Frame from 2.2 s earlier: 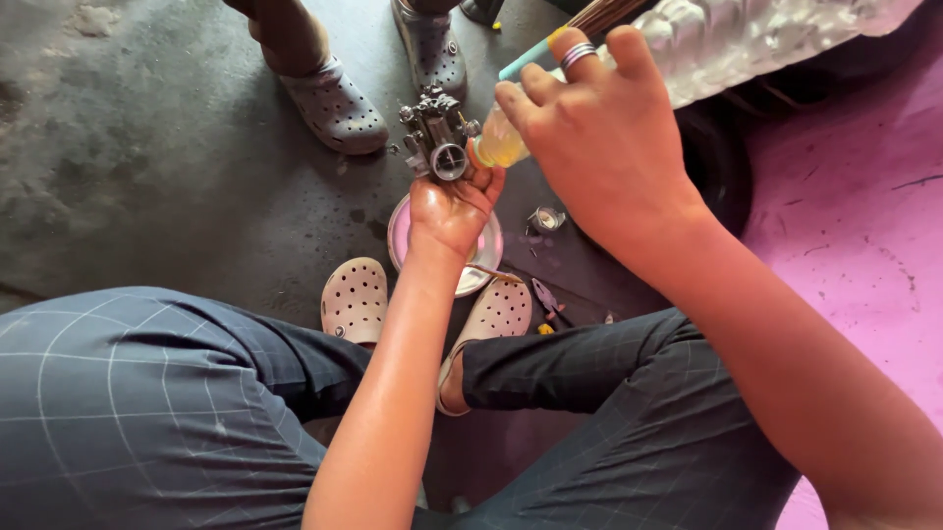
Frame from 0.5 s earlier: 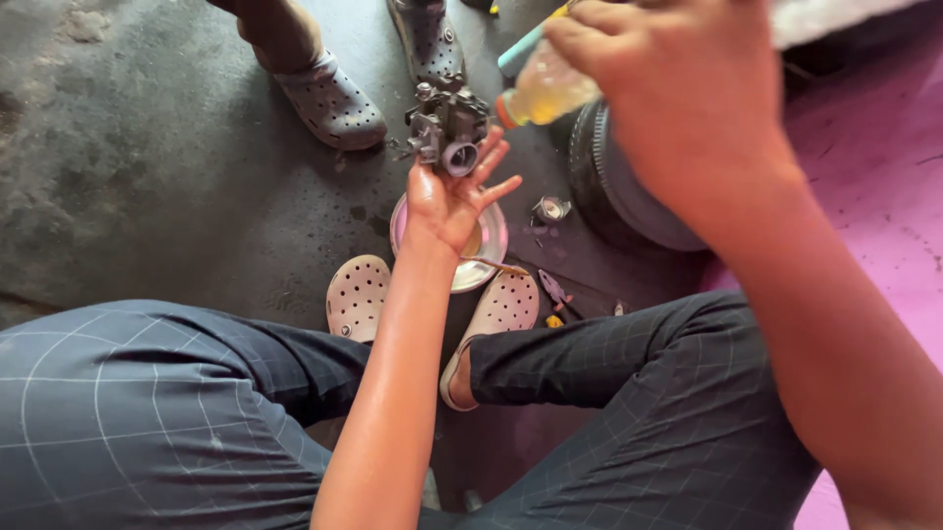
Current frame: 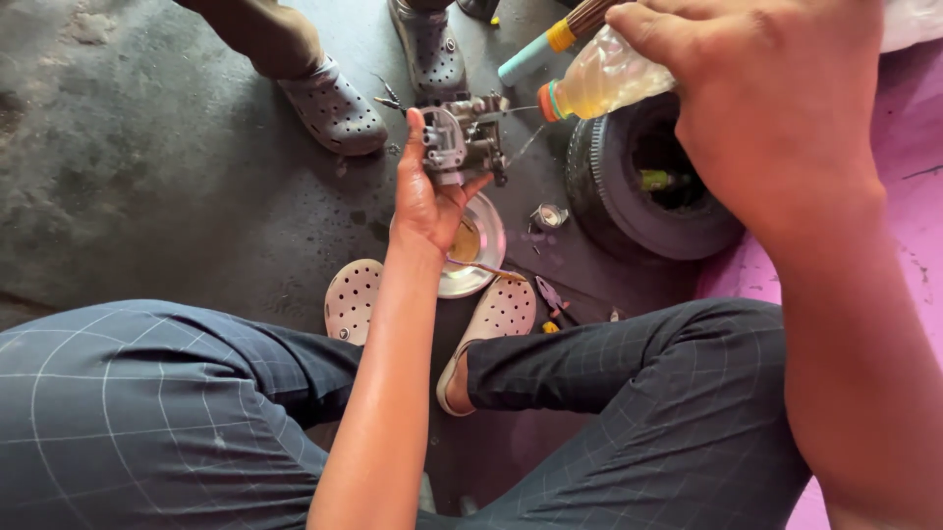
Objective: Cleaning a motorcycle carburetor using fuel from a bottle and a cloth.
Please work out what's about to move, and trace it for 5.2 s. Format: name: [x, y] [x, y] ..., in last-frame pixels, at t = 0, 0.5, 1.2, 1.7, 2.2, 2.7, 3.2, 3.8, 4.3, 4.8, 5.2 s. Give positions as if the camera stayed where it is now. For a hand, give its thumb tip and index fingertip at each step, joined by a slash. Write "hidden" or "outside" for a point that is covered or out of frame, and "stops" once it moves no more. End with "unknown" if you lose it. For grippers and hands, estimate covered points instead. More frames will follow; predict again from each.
metal carburetor: [463, 141] [473, 160] [482, 170] [473, 154] [476, 159] [474, 162] [473, 159] [491, 171] [494, 162] [492, 148] [491, 150]
clear plastic fuel bottle with orange cap: [751, 37] [754, 37] [765, 19] [787, 8] [770, 27] [758, 27] [629, 97] [704, 52] [710, 66] stops
left hand: [406, 114]/[455, 114] [441, 126]/[460, 131] [471, 134]/[461, 143] [502, 174]/[466, 145] [497, 178]/[471, 141] [494, 186]/[444, 91] [490, 179]/[447, 90] [506, 145]/[437, 115] [485, 126]/[468, 151] [458, 117]/[475, 156] [460, 119]/[475, 155]
right hand: [727, 51]/[646, 7] [704, 75]/[635, 44] [625, 81]/[580, 53] [709, 59]/[656, 35] [665, 71]/[629, 55] [630, 87]/[588, 64] [621, 117]/[600, 55] [725, 53]/outside [740, 53]/[758, 9] [742, 58]/[763, 26] [738, 57]/[754, 34]

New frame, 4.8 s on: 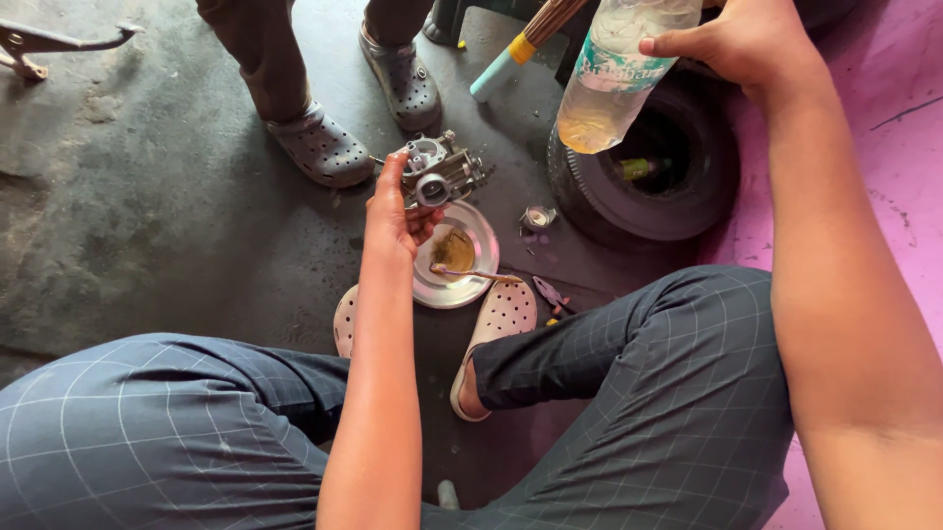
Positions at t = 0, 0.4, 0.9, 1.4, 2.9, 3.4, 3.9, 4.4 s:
metal carburetor: [441, 171] [441, 172] [441, 171] [445, 184] [424, 205] [429, 209] [426, 219] [415, 226]
clear plastic fuel bottle with orange cap: [623, 63] [619, 64] [617, 68] [611, 70] [588, 72] [548, 148] [519, 170] [485, 167]
left hand: [400, 148]/[428, 180] [404, 150]/[429, 179] [401, 148]/[430, 180] [418, 166]/[423, 190] [399, 190]/[405, 210] [408, 198]/[414, 213] [410, 206]/[415, 223] [393, 212]/[396, 221]
right hand: [648, 50]/[663, 16] [645, 50]/[658, 25] [642, 54]/[661, 35] [635, 59]/[654, 34] [605, 58]/[627, 11] [559, 139]/[575, 100] [526, 155]/[546, 123] [679, 320]/[676, 313]

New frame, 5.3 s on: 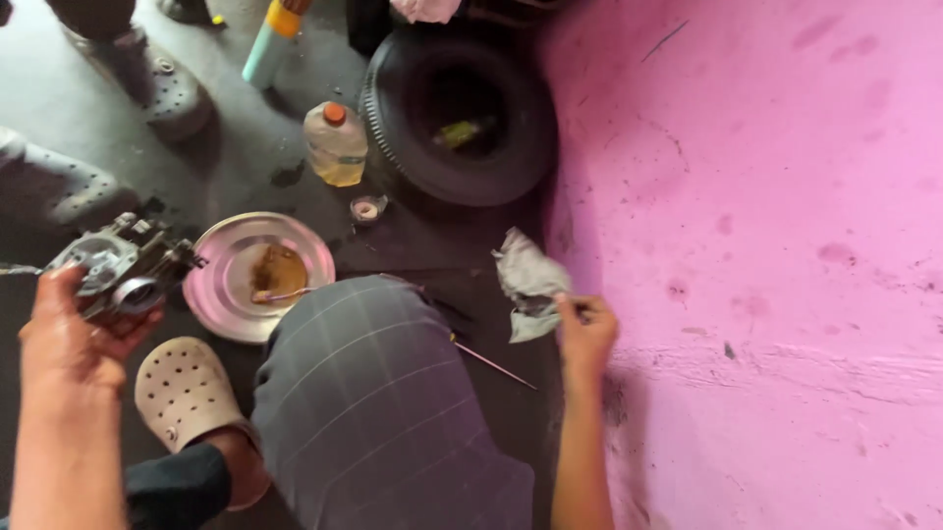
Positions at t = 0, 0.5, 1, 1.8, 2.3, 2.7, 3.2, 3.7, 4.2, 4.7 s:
metal carburetor: [125, 268] [62, 289] outside [135, 254] [102, 239] [99, 190] [75, 149] [46, 100] [84, 58] [109, 158]
grey cloth rag: [530, 283] [601, 311] [468, 299] [113, 267] [73, 273] outside outside outside [92, 273] outside
left hand: [69, 270]/[99, 264] outside/[40, 299] outside [65, 282]/[89, 275] [109, 284]/[59, 263] outside outside outside [24, 272]/[21, 223] [36, 282]/[10, 216]
right hand: [552, 298]/[557, 302] [657, 271]/[634, 262] unknown

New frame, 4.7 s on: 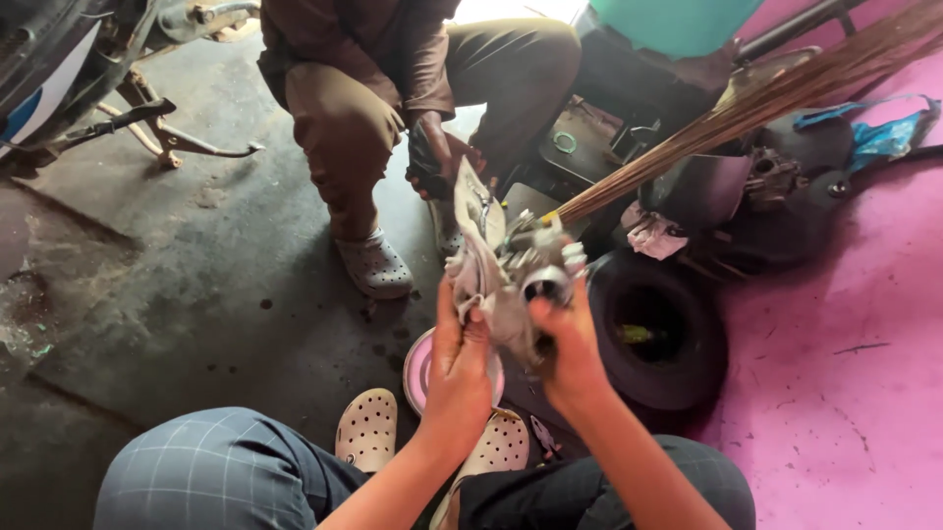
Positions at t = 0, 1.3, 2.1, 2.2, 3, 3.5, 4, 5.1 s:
metal carburetor: [539, 274] [458, 344] [464, 354] [479, 346] hidden hidden hidden [517, 298]
grey cloth rag: [483, 265] [451, 269] [401, 291] [343, 259] [508, 303] [495, 296] [465, 307] [383, 305]
left hand: [476, 314]/[467, 274] [422, 289]/[458, 287] [369, 261]/[407, 256] [316, 258]/[350, 245] [485, 361]/[512, 299] [485, 328]/[462, 269] [475, 307]/[454, 268] [377, 294]/[390, 286]
right hand: [543, 302]/[553, 245] [450, 402]/[460, 285] [433, 422]/[463, 305] [440, 416]/[477, 298] [472, 356]/[480, 293] [466, 347]/[474, 309] [460, 351]/[471, 282] [570, 328]/[501, 266]

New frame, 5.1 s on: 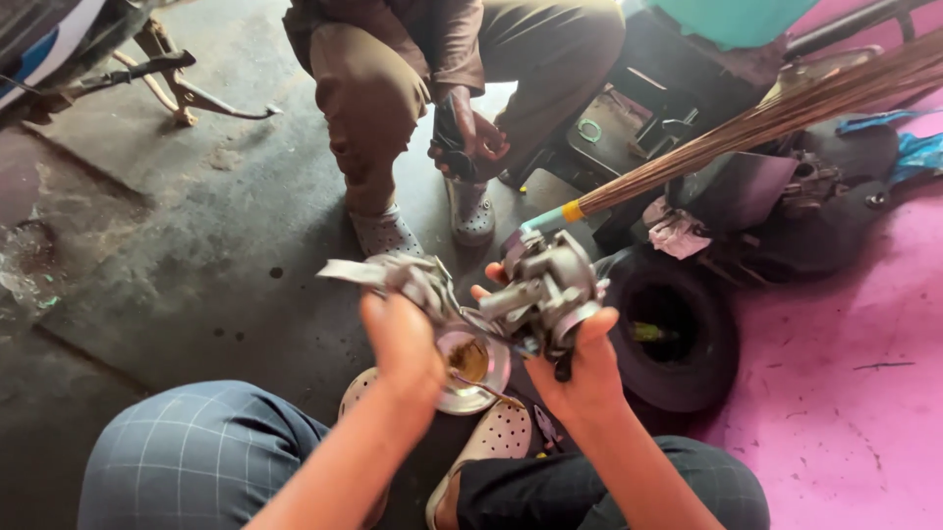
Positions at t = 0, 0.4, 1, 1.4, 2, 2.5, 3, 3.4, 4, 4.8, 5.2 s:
metal carburetor: [548, 290] [595, 267] [512, 303] [429, 280] [455, 287] [460, 291] [510, 316] [518, 315] [535, 308] [475, 379] [551, 272]
grey cloth rag: [401, 281] [339, 275] [442, 287] [486, 319] [473, 347] [475, 337] [440, 277] [448, 282] [409, 314] [450, 273] [448, 285]
left hand: [395, 270]/[409, 263] [353, 258]/[379, 251] [476, 277]/[509, 278] [394, 243]/[479, 249] [410, 252]/[461, 260] [409, 254]/[451, 257] [458, 272]/[474, 297] [470, 275]/[473, 304] [405, 269]/[397, 277] [434, 256]/[448, 233] [415, 256]/[432, 256]
right hand: [605, 327]/[532, 254] [675, 275]/[586, 225] [488, 374]/[537, 240] [459, 379]/[506, 269] [521, 333]/[523, 323] [485, 350]/[500, 340] [507, 380]/[539, 244] [482, 379]/[519, 270] [497, 351]/[550, 251] [458, 422]/[468, 328] [565, 316]/[567, 226]

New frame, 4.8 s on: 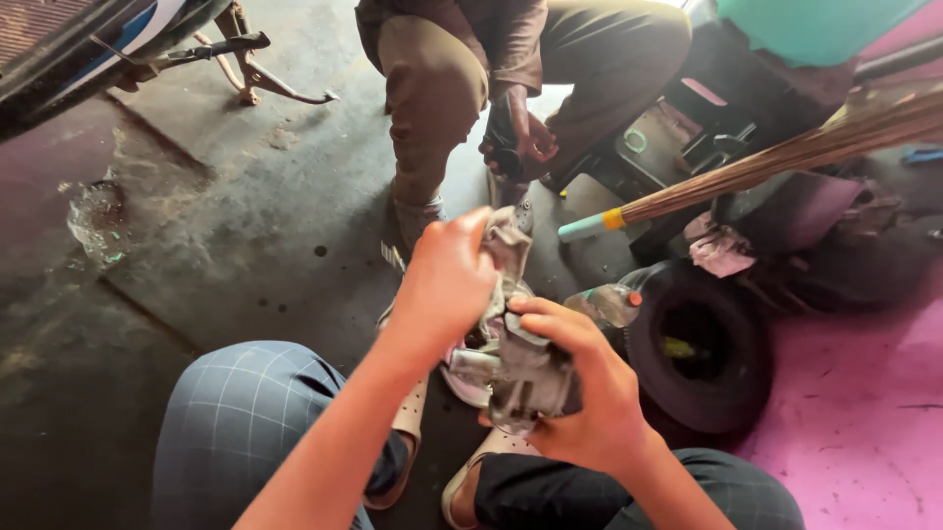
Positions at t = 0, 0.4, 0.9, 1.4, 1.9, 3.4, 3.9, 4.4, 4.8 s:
metal carburetor: [525, 368] [609, 272] [625, 255] [618, 263] [708, 238] [591, 279] [570, 291] [588, 288] [586, 297]
grey cloth rag: [501, 265] [485, 281] [525, 279] [494, 242] [465, 187] [524, 232] [493, 322] [498, 236] [540, 248]
left hand: [487, 247]/[503, 226] [456, 249]/[472, 251] [518, 257]/[547, 259] [469, 224]/[472, 210] [434, 227]/[430, 209] [543, 262]/[536, 241] [520, 265]/[530, 283] [521, 271]/[530, 252] [535, 306]/[554, 266]
right hand: [501, 410]/[527, 317] [627, 314]/[626, 229] [586, 286]/[660, 222] [574, 302]/[661, 214] [720, 271]/[718, 202] [552, 325]/[613, 228] [533, 320]/[592, 247] [537, 332]/[613, 230] [521, 331]/[603, 242]

